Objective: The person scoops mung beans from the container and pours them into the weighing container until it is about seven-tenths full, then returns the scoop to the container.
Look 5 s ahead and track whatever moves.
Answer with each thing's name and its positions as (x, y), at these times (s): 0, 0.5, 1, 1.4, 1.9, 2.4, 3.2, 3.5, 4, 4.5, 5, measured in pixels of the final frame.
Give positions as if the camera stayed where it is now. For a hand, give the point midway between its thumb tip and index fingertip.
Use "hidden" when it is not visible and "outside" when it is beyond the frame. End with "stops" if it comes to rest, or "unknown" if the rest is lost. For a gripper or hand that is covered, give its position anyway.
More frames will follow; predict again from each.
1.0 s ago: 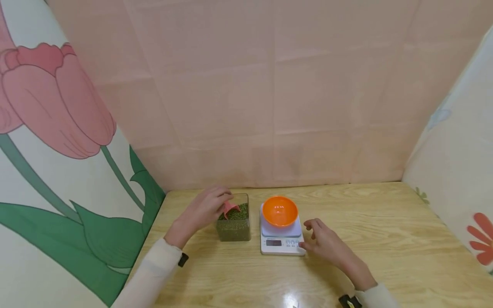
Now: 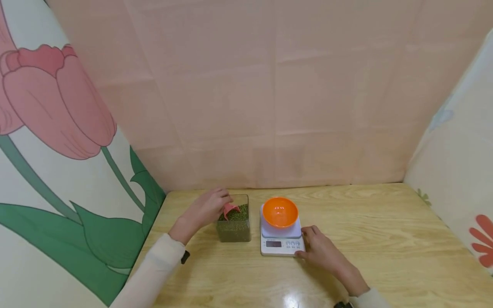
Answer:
left hand: (238, 204) (235, 205) (233, 204) (229, 204) (229, 208) (223, 210) (226, 212) (229, 212) (234, 212) (237, 212) (238, 213)

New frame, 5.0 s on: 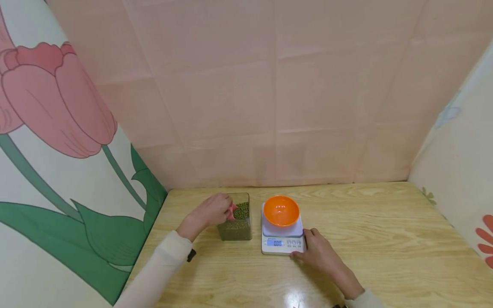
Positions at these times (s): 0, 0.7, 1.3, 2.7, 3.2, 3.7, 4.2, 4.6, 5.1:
pink plastic scoop: (231, 210) (230, 211) (228, 210) (227, 208) (228, 206) (228, 204) (227, 201) (227, 201) (230, 198)
left hand: (239, 212) (239, 213) (238, 213) (235, 209) (233, 207) (232, 205) (230, 203) (229, 202) (233, 200)

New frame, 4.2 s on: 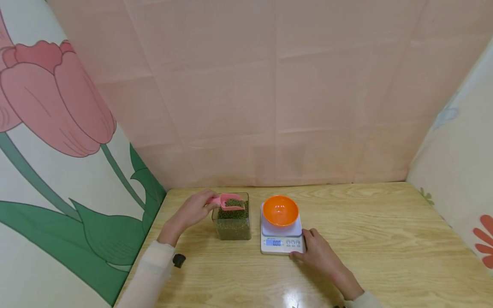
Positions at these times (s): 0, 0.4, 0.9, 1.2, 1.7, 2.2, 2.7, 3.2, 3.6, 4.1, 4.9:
pink plastic scoop: (226, 201) (226, 200) (230, 198) (232, 196) (239, 192) (247, 190) (253, 193) (257, 196) (259, 198) stops
left hand: (229, 203) (229, 202) (232, 200) (235, 199) (242, 196) (251, 194) (257, 196) (261, 197) (263, 198) stops

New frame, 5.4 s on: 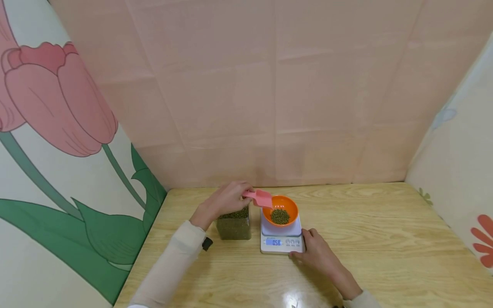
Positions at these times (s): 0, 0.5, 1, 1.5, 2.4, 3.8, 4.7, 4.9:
pink plastic scoop: (259, 198) (250, 196) (236, 193) (229, 195) (225, 204) (231, 208) stops
left hand: (263, 197) (254, 193) (240, 191) (232, 193) (230, 200) (237, 208) stops

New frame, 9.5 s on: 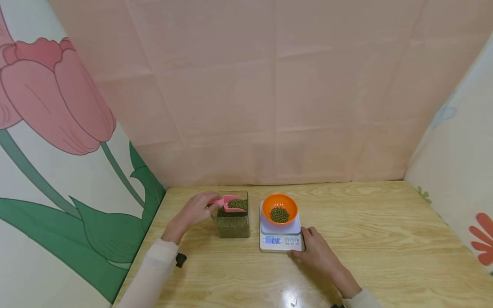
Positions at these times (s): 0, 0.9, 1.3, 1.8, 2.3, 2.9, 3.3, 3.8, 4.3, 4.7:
pink plastic scoop: (228, 202) (224, 200) (224, 199) (225, 195) (229, 193) (238, 190) (241, 189) (247, 189) (252, 190) (254, 192)
left hand: (232, 202) (227, 203) (227, 201) (227, 199) (231, 197) (240, 193) (244, 193) (249, 193) (254, 193) (256, 194)

